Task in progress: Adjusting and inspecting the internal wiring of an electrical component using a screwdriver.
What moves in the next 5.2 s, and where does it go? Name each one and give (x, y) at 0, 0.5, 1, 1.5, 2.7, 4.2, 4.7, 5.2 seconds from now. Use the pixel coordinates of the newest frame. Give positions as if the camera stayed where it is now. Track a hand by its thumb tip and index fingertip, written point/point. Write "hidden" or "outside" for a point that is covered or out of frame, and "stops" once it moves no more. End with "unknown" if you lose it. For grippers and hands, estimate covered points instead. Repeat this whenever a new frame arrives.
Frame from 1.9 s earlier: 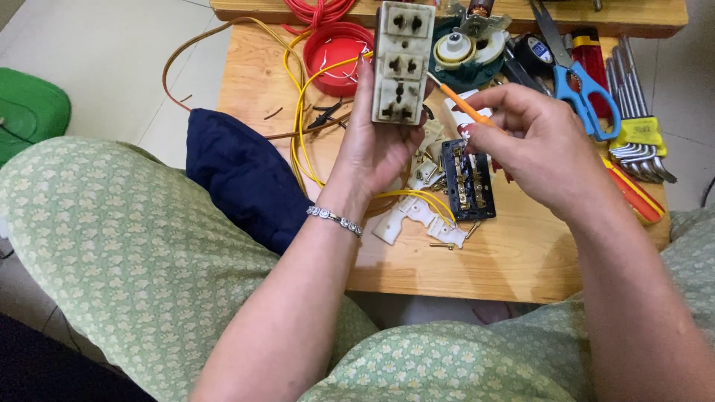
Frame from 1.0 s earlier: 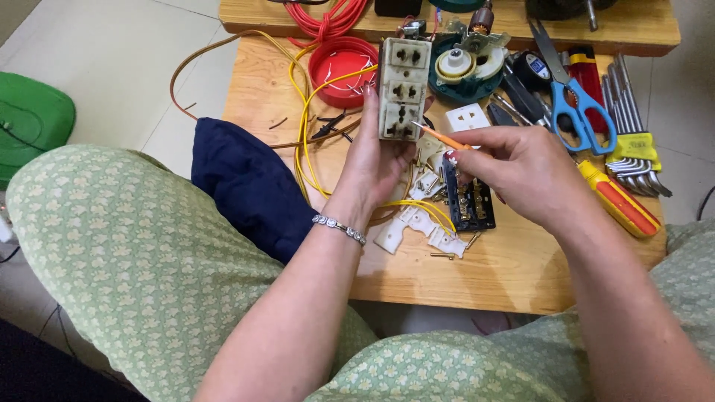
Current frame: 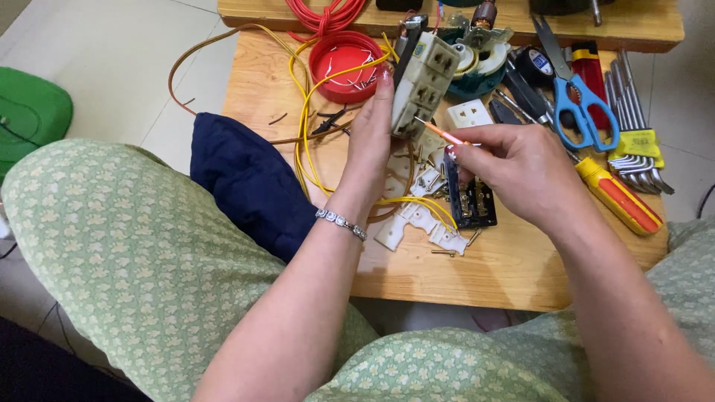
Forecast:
white and black three-outlet socket block: (422, 80) (432, 86) (436, 87) (435, 90) (437, 89) (432, 100) (439, 97) (439, 86)
small orange tester screwdriver: (449, 137) (442, 140) (442, 140) (440, 141) (441, 143) (436, 146) (440, 146) (444, 152)
left hand: (381, 83)/(411, 93) (398, 81)/(420, 103) (402, 83)/(421, 103) (400, 86)/(419, 104) (406, 82)/(421, 103) (406, 84)/(418, 104) (411, 87)/(420, 100) (407, 81)/(419, 107)
right hand: (459, 151)/(452, 144) (453, 153)/(449, 144) (456, 154)/(451, 148) (454, 156)/(445, 151) (454, 159)/(446, 153) (451, 162)/(440, 152) (456, 162)/(443, 157) (447, 145)/(427, 155)

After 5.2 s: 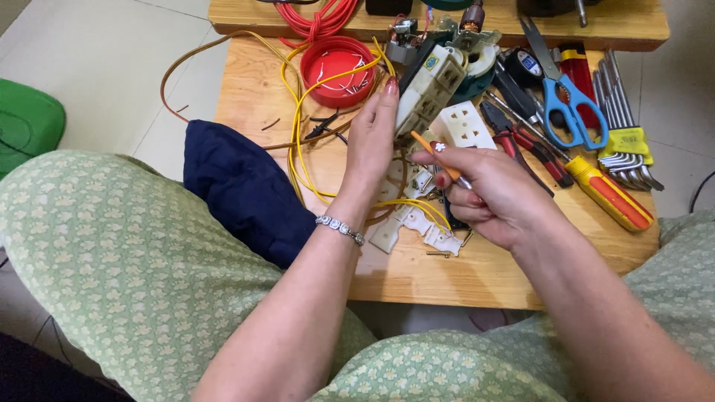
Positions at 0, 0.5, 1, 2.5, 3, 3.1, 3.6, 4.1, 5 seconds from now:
white and black three-outlet socket block: (429, 89) (428, 90) (422, 91) (406, 96) (429, 102) (429, 102) (424, 92) (424, 94) (418, 104)
small orange tester screwdriver: (435, 154) (430, 145) (429, 141) (431, 138) (428, 140) (428, 140) (426, 135) stops
left hand: (396, 85)/(409, 110) (398, 84)/(404, 119) (393, 86)/(405, 110) (391, 85)/(393, 107) (413, 91)/(412, 113) (415, 92)/(413, 115) (397, 86)/(412, 106) (404, 89)/(409, 110) (413, 74)/(405, 102)
right hand: (437, 148)/(418, 158) (431, 158)/(425, 150) (438, 152)/(439, 140) (451, 155)/(439, 142) (440, 157)/(433, 143) (440, 156)/(432, 143) (442, 148)/(437, 138) (440, 151)/(430, 139) (440, 144)/(425, 125)

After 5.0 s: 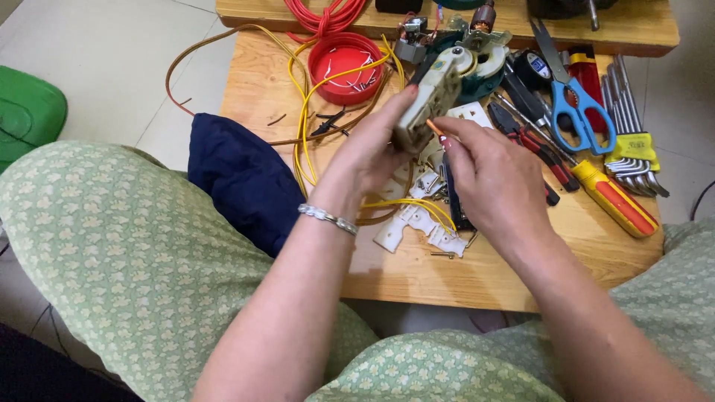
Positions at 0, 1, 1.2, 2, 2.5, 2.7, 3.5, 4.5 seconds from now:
white and black three-outlet socket block: (427, 100) (428, 86) (440, 84) (429, 82) (427, 82) (439, 87) (438, 116) (440, 119)
small orange tester screwdriver: (437, 131) (441, 121) (442, 130) (440, 127) (438, 125) (443, 130) (441, 156) (456, 155)
left hand: (424, 69)/(414, 99) (409, 76)/(436, 100) (429, 90)/(427, 79) (412, 81)/(422, 82) (408, 80)/(421, 80) (429, 93)/(412, 78) (446, 103)/(422, 124) (437, 94)/(437, 133)
right hand: (449, 142)/(435, 122) (454, 137)/(446, 118) (457, 146)/(449, 132) (456, 142)/(442, 122) (455, 140)/(440, 120) (461, 142)/(449, 127) (458, 164)/(453, 158) (468, 160)/(458, 154)

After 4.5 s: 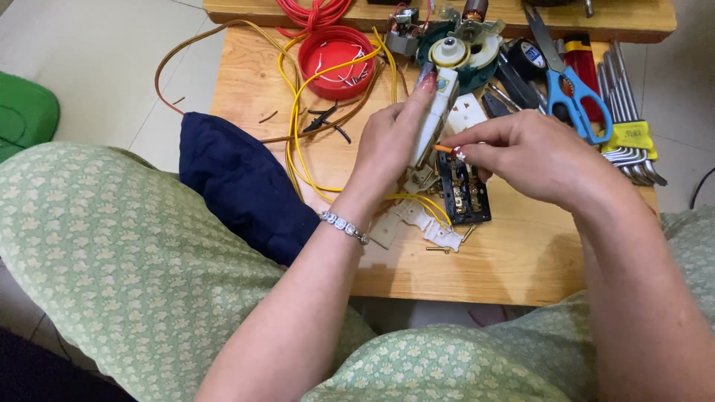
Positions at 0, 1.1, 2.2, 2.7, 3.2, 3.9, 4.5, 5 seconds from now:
white and black three-outlet socket block: (432, 114) (420, 116) (421, 119) (424, 121) (406, 94) (410, 90) (414, 105) (410, 109)
small orange tester screwdriver: (449, 150) (430, 151) (429, 156) (429, 160) (426, 134) (430, 125) (426, 137) (423, 140)
left hand: (428, 89)/(430, 128) (420, 97)/(409, 120) (423, 98)/(411, 125) (427, 98)/(410, 122) (396, 67)/(405, 100) (384, 60)/(419, 78) (392, 72)/(414, 78) (386, 76)/(415, 84)
right hand: (461, 155)/(451, 149) (445, 158)/(437, 150) (441, 162)/(434, 152) (444, 167)/(431, 174) (442, 141)/(430, 136) (453, 133)/(456, 137) (448, 142)/(448, 147) (446, 146)/(447, 145)

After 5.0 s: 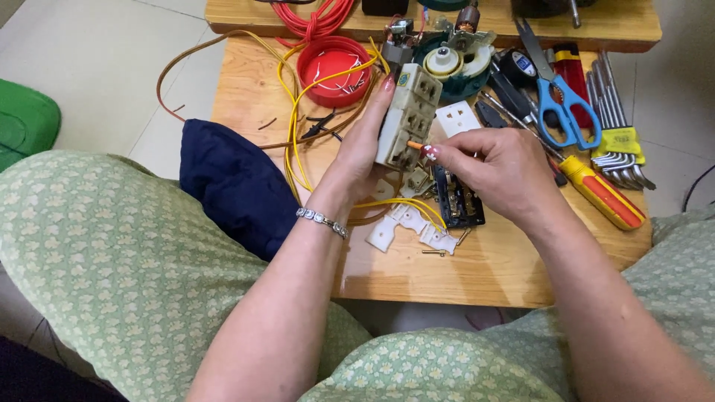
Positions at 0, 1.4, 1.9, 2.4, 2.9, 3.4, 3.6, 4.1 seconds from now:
white and black three-outlet socket block: (408, 116) (437, 134) (439, 131) (445, 108) (459, 125) (448, 120) stops
small orange tester screwdriver: (420, 146) (498, 92) (498, 87) (489, 92) (497, 79) (497, 85) (496, 88) (501, 81)
left hand: (384, 84)/(413, 92) (439, 108)/(442, 129) (438, 104)/(439, 139) (449, 114)/(434, 94) (477, 129)/(453, 63) (469, 144)/(443, 79) (468, 141)/(438, 77) (467, 136)/(439, 81)
right hand: (443, 152)/(444, 152) (456, 104)/(463, 107) (458, 101)/(462, 104) (461, 93)/(454, 95) (489, 89)/(464, 101) (477, 94)/(462, 91) (476, 92)/(467, 90) (483, 87)/(482, 81)

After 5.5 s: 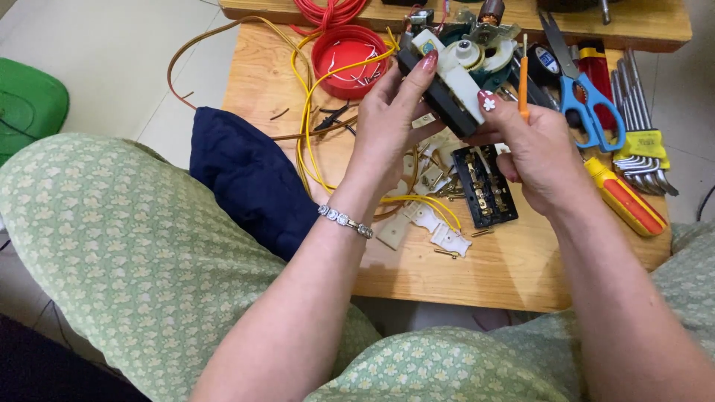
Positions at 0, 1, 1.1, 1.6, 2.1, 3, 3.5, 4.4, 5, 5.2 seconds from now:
white and black three-outlet socket block: (442, 83) (442, 91) (443, 89) (451, 88) (474, 66) (473, 73) (453, 72) (435, 86) (428, 89) (426, 93)
small orange tester screwdriver: (523, 87) (497, 96) (497, 97) (497, 92) (502, 138) (499, 143) (515, 103) (506, 100) (496, 97) (491, 96)
left hand: (428, 66)/(437, 65) (463, 89)/(452, 105) (462, 88)/(456, 100) (457, 90)/(463, 95) (439, 70)/(462, 101) (445, 83)/(460, 83) (429, 78)/(443, 90) (417, 72)/(429, 94) (409, 73)/(422, 101) (405, 74)/(418, 108)
right hand: (491, 100)/(476, 126) (476, 105)/(476, 138) (479, 103)/(477, 140) (479, 105)/(468, 141) (515, 79)/(459, 105) (507, 87)/(450, 115) (497, 96)/(469, 104) (475, 112)/(463, 127) (483, 102)/(452, 127) (476, 107)/(448, 130)

